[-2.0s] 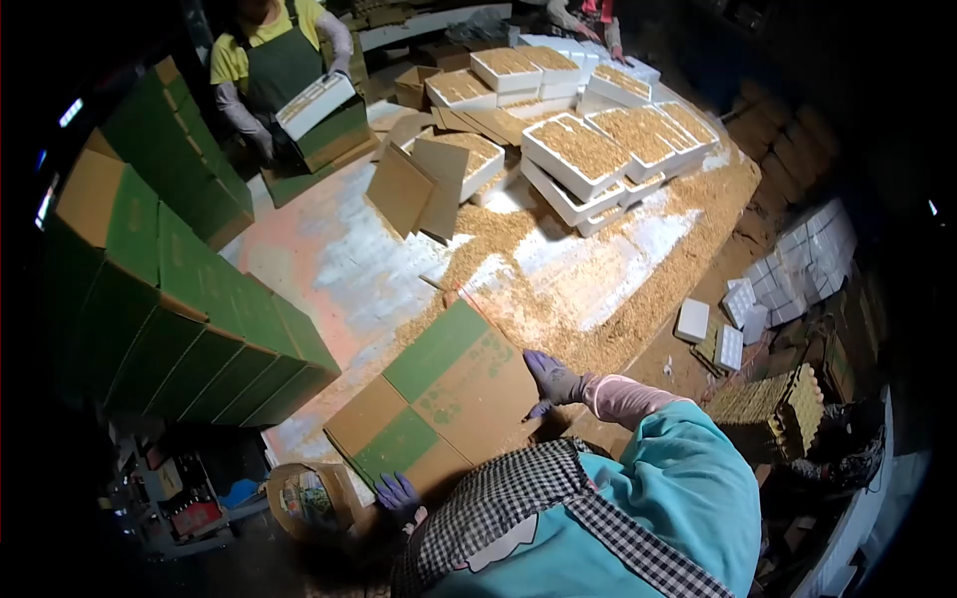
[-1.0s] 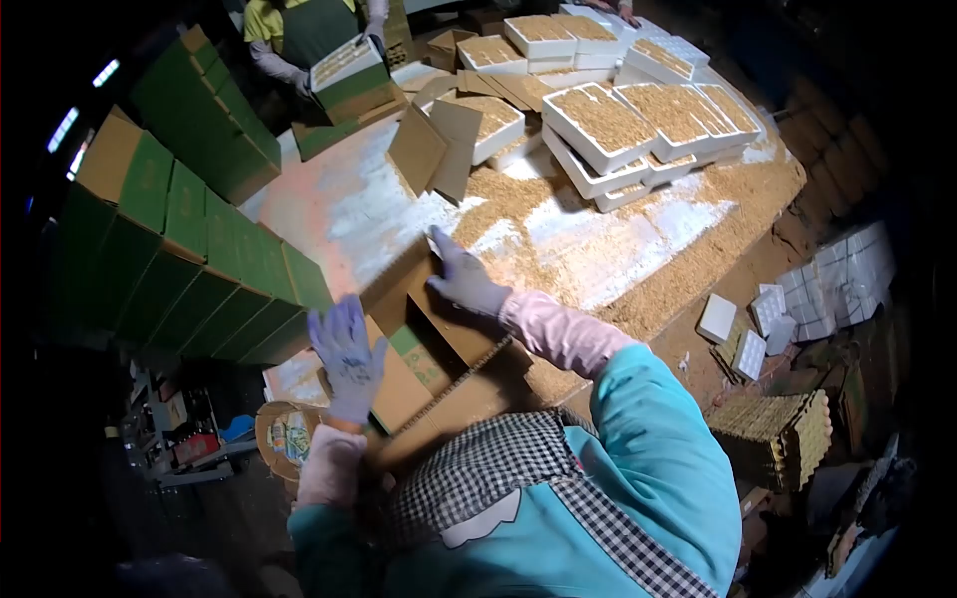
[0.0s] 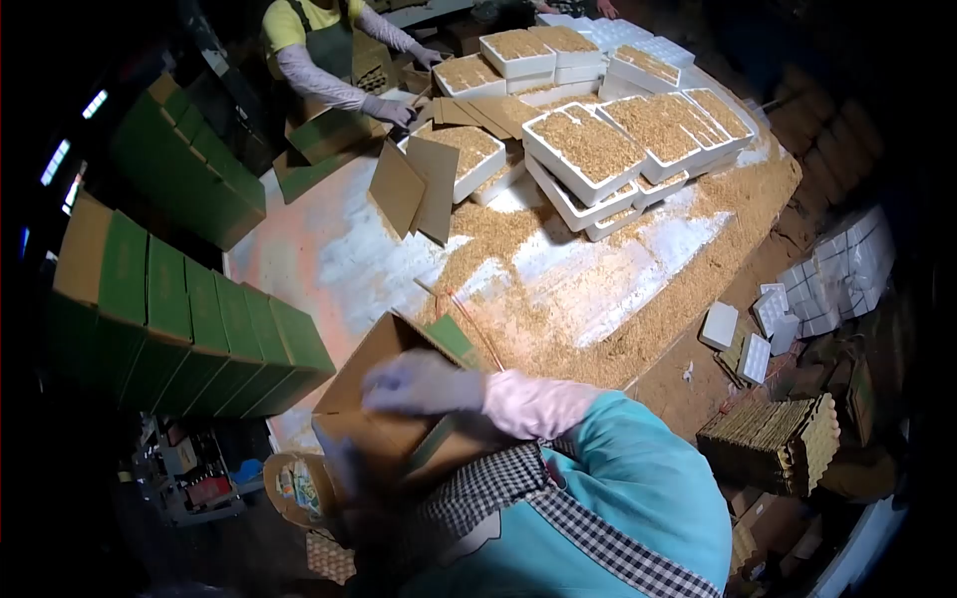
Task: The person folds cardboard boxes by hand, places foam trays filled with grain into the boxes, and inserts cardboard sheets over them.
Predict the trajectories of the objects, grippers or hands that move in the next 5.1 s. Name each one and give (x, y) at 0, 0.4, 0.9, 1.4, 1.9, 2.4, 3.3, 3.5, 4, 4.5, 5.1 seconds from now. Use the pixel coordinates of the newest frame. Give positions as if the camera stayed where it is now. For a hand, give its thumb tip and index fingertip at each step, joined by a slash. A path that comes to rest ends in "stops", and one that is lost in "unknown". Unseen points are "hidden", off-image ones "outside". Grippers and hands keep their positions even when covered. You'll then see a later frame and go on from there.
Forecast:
green and brown cardboard box: (396, 404) (402, 386) (396, 387) (429, 407) (411, 374) (411, 374) (411, 374) (411, 374) (388, 393) (111, 130) hidden
white foam tray of grain: (583, 149) (588, 152) (557, 202) (388, 378) (416, 366) (398, 377) hidden hidden hidden hidden hidden
brown cardboard sheet: (435, 187) (435, 187) (435, 187) (435, 187) (435, 187) (435, 187) (399, 373) (379, 394) (382, 390) hidden hidden
tall stack of green boxes: (172, 329) (172, 329) (172, 329) (172, 329) (172, 329) (172, 329) (172, 329) (172, 329) (172, 329) (172, 329) (164, 351)
left hand: (340, 430)/(324, 413) (337, 421)/(320, 408) (340, 408)/(321, 389) (332, 392)/(319, 375) (304, 468)/(305, 472) (267, 455)/(258, 453) (384, 416)/(379, 406) (323, 427)/(308, 402) (370, 413)/(363, 387) (77, 375)/(75, 362) (91, 384)/(85, 372)
right hand: (379, 402)/(369, 388) (621, 169)/(623, 184) (621, 211)/(609, 202) (409, 334)/(404, 303) (454, 335)/(452, 323) (450, 195)/(490, 181) (411, 436)/(404, 434) (432, 322)/(434, 299) (420, 365)/(432, 318) (153, 66)/(153, 70) (284, 322)/(282, 349)

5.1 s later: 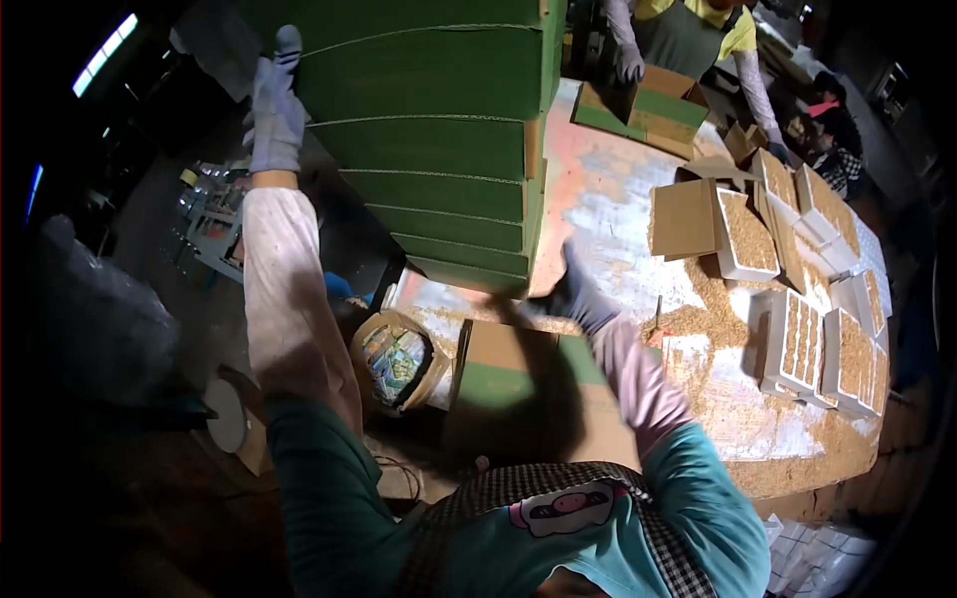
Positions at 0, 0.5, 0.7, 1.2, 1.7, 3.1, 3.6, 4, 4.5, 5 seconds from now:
green and brown cardboard box: (538, 396) (538, 396) (538, 396) (551, 386) (626, 395) (686, 410) (671, 396) (644, 386) (641, 395) (640, 422)
white foam tray of grain: (797, 344) (797, 344) (797, 344) (797, 344) (797, 344) (797, 344) (797, 344) (797, 344) (798, 346) (723, 391)
tall stack of green boxes: (434, 135) (440, 126) (439, 112) (466, 73) stops
left hand: (288, 68)/(295, 50) (312, 32)/(305, 11) (306, 33)/(301, 13) (491, 391)/(474, 354) (558, 448)/(553, 391) (684, 422)/(702, 399) (659, 403)/(647, 349) (594, 395)/(588, 361) (597, 396)/(586, 351) (605, 348)/(605, 323)
right hand: (567, 237)/(526, 248) (516, 210)/(497, 208) (516, 199)/(493, 199) (622, 370)/(650, 352) (672, 452)/(712, 423) (783, 394)/(795, 377) (725, 420)/(715, 402) (633, 445)/(630, 421) (797, 371)/(784, 389) (785, 425)/(789, 392)

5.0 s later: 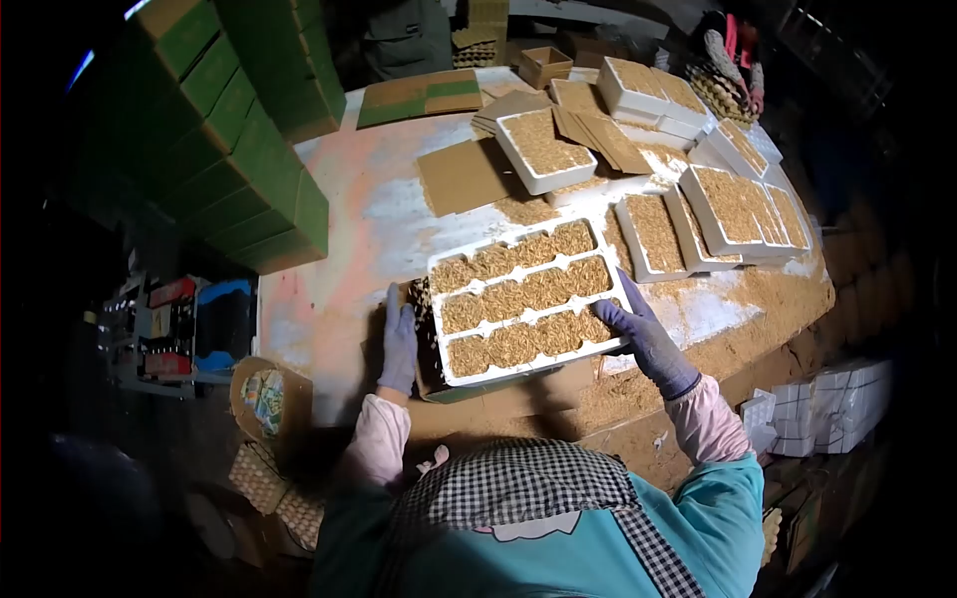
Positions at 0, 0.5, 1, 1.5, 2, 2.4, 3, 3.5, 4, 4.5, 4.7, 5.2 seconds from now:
green and brown cardboard box: (486, 366) (481, 336) (476, 328) (476, 328) (476, 328) (476, 328) (470, 335) (306, 302) (289, 302) stops
green and brown cardboard box: hidden hidden hidden hidden hidden hidden hidden (435, 317) (440, 339) (476, 348) (475, 344) (487, 336)
white foam tray of grain: (523, 299) (486, 328) (480, 334) (480, 334) (480, 334) hidden hidden hidden hidden hidden hidden hidden
brown cardboard sheet: (467, 175) (467, 175) (467, 175) (466, 177) (502, 186) (467, 325) (473, 334) (306, 304) (274, 304) stops
tall stack of green boxes: (209, 149) (209, 149) (209, 149) (209, 149) (209, 149) (209, 149) (209, 149) (209, 149) (209, 149) (191, 156) (195, 154) (207, 149)
left hand: (398, 311)/(396, 289) (408, 324)/(386, 297) (280, 403)/(272, 404) (277, 383)/(272, 376) (457, 365)/(453, 329) (466, 370)/(467, 339) (447, 348)/(417, 333) (323, 401)/(315, 392) (409, 397)/(384, 361) (199, 105)/(136, 107) (200, 122)/(143, 115) (438, 422)/(412, 383)
right hand: (604, 301)/(614, 265) (538, 337)/(546, 318) (488, 275)/(512, 284) (475, 192)/(506, 170) (521, 200)/(513, 185) (508, 364)/(488, 325) (522, 335)/(527, 293) (330, 290)/(341, 269) (469, 309)/(489, 274) (547, 404)/(580, 350) (548, 399)/(581, 348) (568, 387)/(593, 345)

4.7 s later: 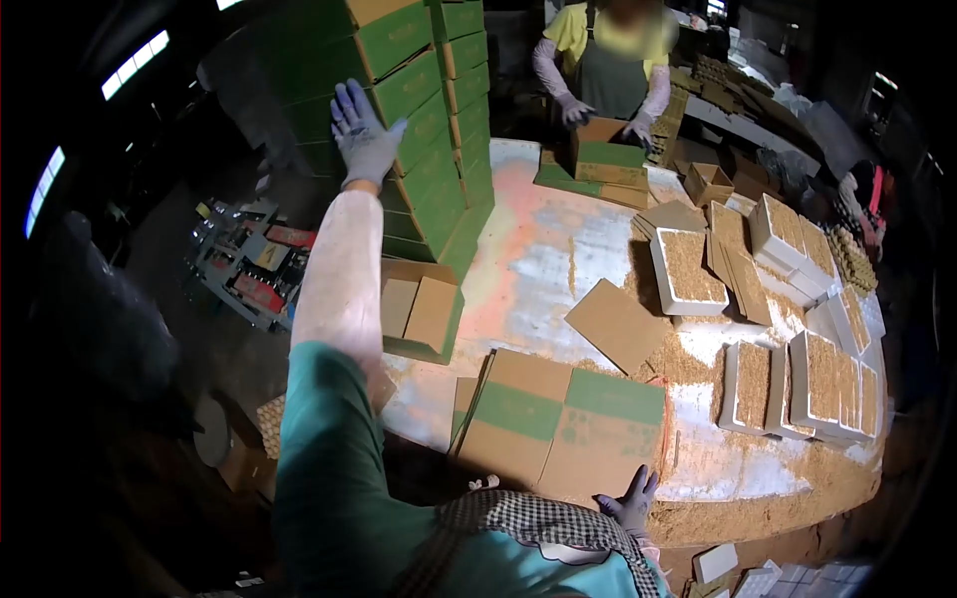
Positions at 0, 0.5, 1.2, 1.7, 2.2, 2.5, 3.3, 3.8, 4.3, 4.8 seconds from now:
green and brown cardboard box: (561, 426) (579, 426) (615, 426) (615, 444) (633, 419) (562, 432) (582, 423) (582, 459) (589, 435) (589, 435)
white foam tray of grain: (816, 381) (816, 381) (816, 381) (816, 381) (816, 381) (816, 381) (777, 400) (590, 418) (592, 432) (591, 436)
left hand: (403, 120)/(348, 84) (493, 476)/(489, 433) (578, 444)/(601, 402) (580, 423)/(589, 398) (534, 437)/(544, 417) (493, 417)/(497, 389) (526, 396)/(525, 374) (522, 377)/(528, 368) (396, 372)/(396, 371) (354, 377)/(345, 373)
right hand: (597, 499)/(647, 467) (622, 497)/(660, 469) (626, 404)/(682, 363) (642, 435)/(663, 406) (548, 451)/(556, 427) (778, 401)/(792, 404) (796, 436)/(807, 427) (643, 436)/(673, 392) (636, 447)/(649, 404) (622, 338)/(631, 314)

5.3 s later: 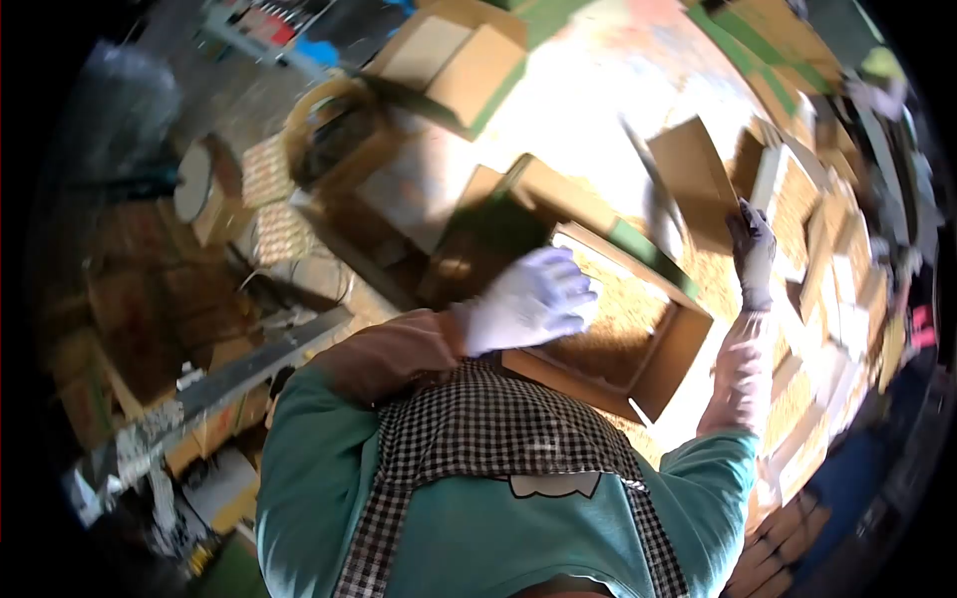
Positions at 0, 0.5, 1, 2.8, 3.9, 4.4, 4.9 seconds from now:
green and brown cardboard box: (606, 324) (606, 324) (595, 311) (422, 30) stops
green and brown cardboard box: hidden hidden hidden (633, 346) (624, 334) (589, 304) (605, 297)
brown cardboard sheet: (695, 182) (601, 339) (593, 318) (400, 20) stops
left hand: (575, 302)/(589, 289) (554, 353)/(574, 336) (553, 302)/(547, 251) (470, 280)/(507, 252) (592, 309)/(616, 249) (529, 257)/(542, 209) (539, 253)/(542, 205)
right hand: (732, 227)/(742, 206) (619, 389)/(628, 360) (635, 345)/(659, 322) (697, 433)/(741, 410) (670, 381)/(669, 347) (726, 394)/(746, 388) (749, 458)/(746, 438)

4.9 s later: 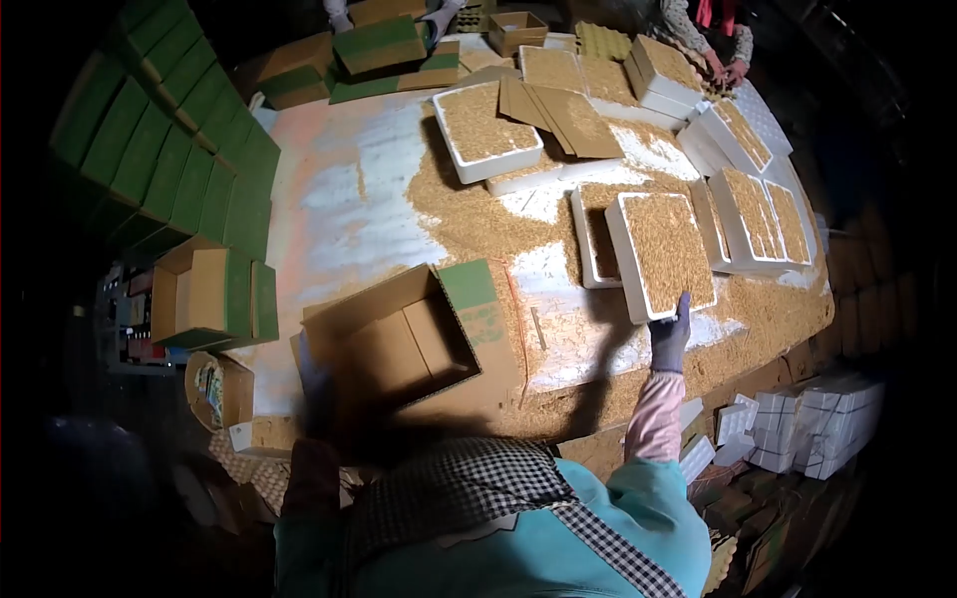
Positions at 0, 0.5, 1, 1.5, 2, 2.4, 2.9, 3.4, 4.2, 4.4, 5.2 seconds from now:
green and brown cardboard box: (389, 341) (424, 382) (397, 360) (397, 360) (397, 360) (397, 360) (397, 360) (376, 366) (169, 291) stops
green and brown cardboard box: (471, 344) (471, 344) (471, 344) (471, 344) (471, 344) (471, 344) (471, 344) (471, 344) (471, 344) (471, 344) (390, 341)
white foam tray of grain: (661, 254) (396, 345) (392, 362) (395, 353) (395, 353) hidden hidden hidden hidden hidden hidden
brown cardboard sheet: (580, 123) (580, 123) (580, 123) (580, 123) (543, 110) (391, 341) (386, 373) (396, 354) hidden hidden hidden
left hand: (318, 359)/(301, 331) (318, 334)/(315, 311) (207, 378)/(208, 377) (216, 390)/(215, 390) (371, 382)/(368, 369) (316, 377)/(300, 349) (317, 377)/(305, 348) (355, 364)/(351, 343) (184, 348)/(168, 347) (229, 380)/(205, 358) (291, 349)/(289, 316)
right hand: (687, 293)/(669, 284) (468, 319)/(484, 286) (447, 345)/(442, 330) (499, 196)/(512, 168) (549, 141)/(549, 134) (453, 363)/(443, 360) (429, 372)/(413, 337) (426, 348)/(450, 303) (193, 286)/(219, 258) (307, 312)/(332, 260) (441, 305)/(452, 263)

